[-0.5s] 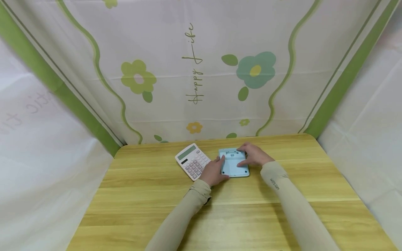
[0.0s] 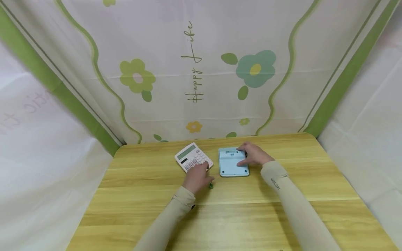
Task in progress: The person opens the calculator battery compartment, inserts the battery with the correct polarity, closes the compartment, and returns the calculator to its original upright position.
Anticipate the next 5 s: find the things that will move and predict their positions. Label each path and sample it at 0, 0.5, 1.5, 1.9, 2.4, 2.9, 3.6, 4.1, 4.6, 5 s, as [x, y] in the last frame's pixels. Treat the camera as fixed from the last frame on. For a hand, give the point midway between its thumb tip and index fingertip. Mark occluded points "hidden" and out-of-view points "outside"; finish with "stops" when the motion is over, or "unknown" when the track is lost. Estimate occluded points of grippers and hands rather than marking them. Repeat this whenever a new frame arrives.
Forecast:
green and gold battery: [210, 184] [209, 179] [213, 169] [211, 171] [212, 166] [223, 158] [230, 152] [232, 152] stops
left hand: [212, 176] [212, 185] [216, 175] [216, 174] [217, 170] [225, 160] [230, 152] [230, 152] [232, 156] [233, 158]

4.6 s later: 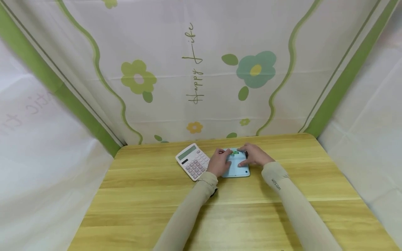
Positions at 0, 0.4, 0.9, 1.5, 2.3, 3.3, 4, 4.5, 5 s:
small light blue battery cover: hidden hidden hidden hidden [252, 156] [249, 152] [243, 147] [237, 150] [232, 150]
right hand: [239, 159] [239, 159] [239, 159] [239, 159] [252, 152] [252, 153] [247, 150] [242, 152] [234, 154]

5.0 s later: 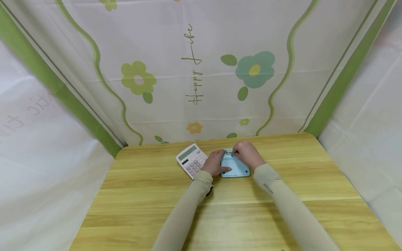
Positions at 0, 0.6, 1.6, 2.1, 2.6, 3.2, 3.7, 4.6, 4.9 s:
light blue calculator: [235, 163] [235, 163] [235, 163] [235, 162] [235, 162] [235, 162] [235, 162] [239, 160] [242, 158]
right hand: [234, 154] [233, 154] [233, 158] [233, 158] [233, 157] [238, 156] [240, 160] [243, 151] [242, 148]

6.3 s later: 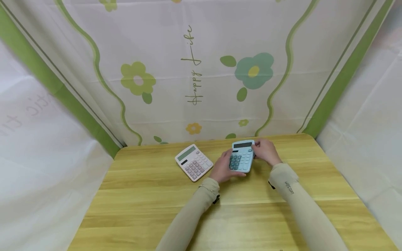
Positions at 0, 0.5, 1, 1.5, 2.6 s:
light blue calculator: [242, 156] [243, 161] [242, 164] [245, 162] [256, 161]
right hand: [254, 147] [257, 149] [256, 155] [261, 154] [273, 155]

